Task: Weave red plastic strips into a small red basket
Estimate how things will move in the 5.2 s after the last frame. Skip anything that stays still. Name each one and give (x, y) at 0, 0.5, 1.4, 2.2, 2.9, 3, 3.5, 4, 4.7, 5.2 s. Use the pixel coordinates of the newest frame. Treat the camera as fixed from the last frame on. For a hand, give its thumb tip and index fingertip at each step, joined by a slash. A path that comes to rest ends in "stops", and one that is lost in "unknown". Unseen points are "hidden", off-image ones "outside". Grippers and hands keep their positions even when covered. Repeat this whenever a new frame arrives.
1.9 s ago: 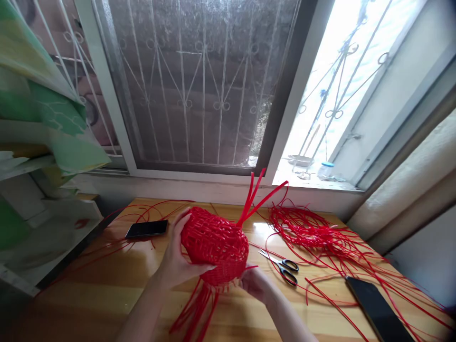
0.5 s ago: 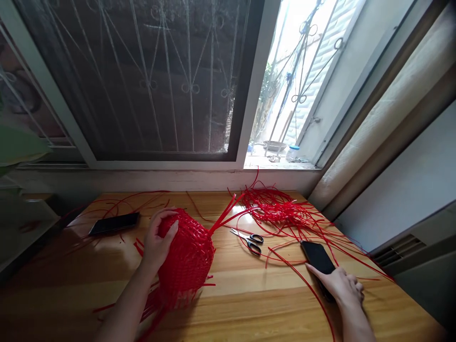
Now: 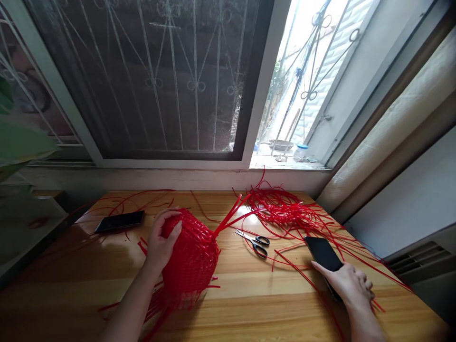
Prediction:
red woven basket: (190, 256) (191, 255) (188, 243) (198, 239) stops
black smartphone: (328, 263) (261, 247) (261, 250) stops
left hand: (179, 220)/(180, 216) (179, 221)/(180, 216) (171, 216)/(173, 212) (187, 215)/(190, 211) stops
right hand: (314, 259)/(342, 267) (252, 247)/(271, 243) (269, 248)/(266, 236) (269, 257)/(262, 238) (279, 276)/(265, 257) (277, 276)/(263, 256) (277, 278)/(262, 256) (277, 274)/(264, 257) (276, 259)/(275, 262) (277, 259)/(275, 261)

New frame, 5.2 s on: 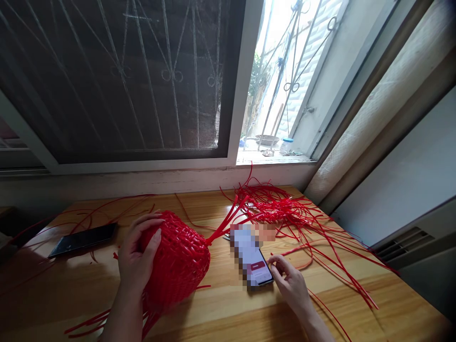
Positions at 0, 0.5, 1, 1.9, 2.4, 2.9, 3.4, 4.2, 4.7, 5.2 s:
red woven basket: (175, 259) (174, 260) (172, 260) (175, 253) (174, 252) (162, 259) (162, 258) (162, 257) (160, 259) (156, 257)
black smartphone: (252, 257) (252, 257) (252, 257) (252, 257) (252, 257) (249, 257) (252, 254) (312, 255) (310, 256) (304, 257)
left hand: (158, 228)/(163, 223) (158, 228)/(161, 222) (155, 228)/(159, 224) (182, 255)/(194, 232) (196, 255)/(199, 231) (176, 255)/(179, 237) (177, 256)/(180, 237) (174, 253)/(178, 235) (174, 252)/(177, 233) (169, 256)/(174, 231)
right hand: (269, 264)/(268, 266) (269, 265)/(268, 267) (246, 283)/(239, 284) (191, 251)/(197, 227) (204, 256)/(199, 233) (245, 275)/(264, 251) (256, 273)/(266, 246) (312, 268)/(334, 251) (299, 258)/(316, 246) (172, 261)/(176, 233)

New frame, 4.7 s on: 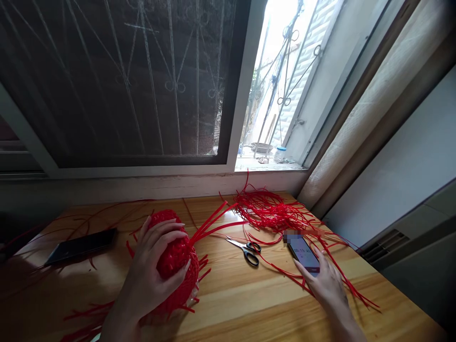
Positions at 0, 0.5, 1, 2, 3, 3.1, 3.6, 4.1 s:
red woven basket: (171, 260) (167, 259) (176, 256) (189, 261) (153, 268) (151, 269) (155, 270) (156, 266)
left hand: (183, 255)/(186, 236) (178, 258)/(183, 234) (184, 257)/(193, 237) (191, 255)/(187, 225) (160, 248)/(162, 226) (161, 251)/(164, 226) (162, 252)/(168, 228) (155, 256)/(167, 244)
right hand: (295, 260)/(309, 248) (185, 261)/(186, 236) (199, 243)/(193, 240) (205, 243)/(204, 239) (176, 264)/(174, 260) (175, 265)/(170, 259) (182, 252)/(176, 241) (171, 256)/(167, 252)

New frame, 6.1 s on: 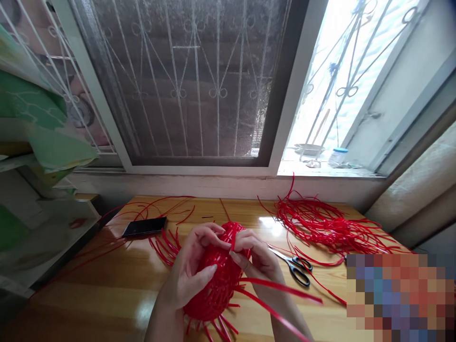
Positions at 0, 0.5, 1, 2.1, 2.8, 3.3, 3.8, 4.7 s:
red woven basket: (216, 271) (212, 271) (231, 256) (235, 253) (239, 253) (241, 250) (237, 248) (236, 248)
left hand: (219, 265)/(222, 247) (215, 272)/(219, 230) (241, 282)/(239, 236) (223, 238)/(225, 241) (239, 242)/(235, 235) (250, 271)/(241, 233) (246, 271)/(238, 233) (239, 274)/(236, 229)
right hand: (232, 252)/(232, 256) (225, 255)/(226, 255) (234, 254)/(242, 223) (255, 244)/(242, 237) (250, 249)/(240, 248) (258, 236)/(248, 227) (262, 246)/(258, 245) (270, 242)/(270, 226)

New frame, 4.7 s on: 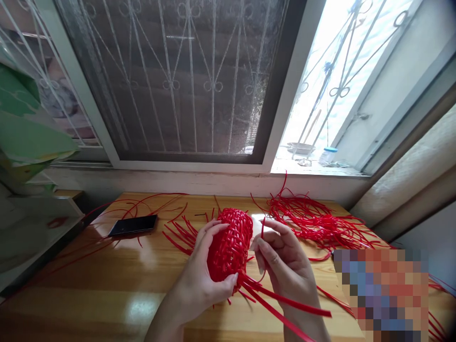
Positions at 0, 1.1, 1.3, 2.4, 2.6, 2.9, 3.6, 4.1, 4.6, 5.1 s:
red woven basket: (229, 248) (232, 252) (234, 252) (226, 238) (225, 239) (227, 235) (217, 234) (240, 257) (238, 254) (227, 252)
left hand: (231, 274)/(229, 228) (228, 285)/(230, 221) (237, 282)/(223, 218) (235, 246)/(212, 209) (234, 243)/(210, 207) unknown
right hand: (264, 242)/(265, 225) (242, 243)/(238, 240) (243, 238)/(245, 228) (272, 236)/(271, 231) (255, 258)/(247, 256) (229, 281)/(208, 272) (223, 299)/(206, 294) (261, 238)/(261, 237) (248, 233)/(246, 234) (233, 240)/(228, 233)

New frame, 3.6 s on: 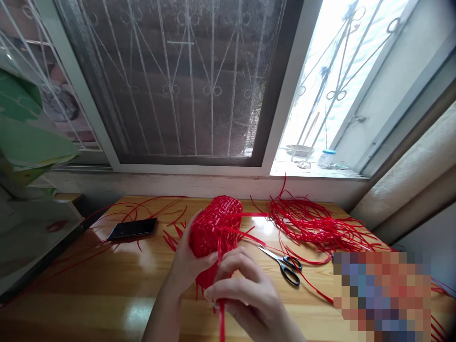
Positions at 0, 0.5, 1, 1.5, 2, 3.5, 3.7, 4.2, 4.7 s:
red woven basket: (216, 237) (239, 261) (237, 258) (225, 256) (225, 254) (223, 256) (219, 253) stops
left hand: (220, 249)/(204, 212) (238, 307)/(238, 235) (250, 277)/(250, 242) (216, 242)/(216, 248) (215, 244)/(220, 235) (217, 259)/(211, 228) (203, 238)/(209, 240) (204, 243)/(203, 250) (205, 240)/(211, 250)
right hand: (221, 304)/(205, 299) (259, 241)/(260, 241) (247, 237)/(245, 237) (232, 244)/(227, 237) (230, 262)/(235, 267) (264, 224)/(252, 218) (247, 231)/(236, 218) (241, 239)/(237, 225) (235, 246)/(230, 243)

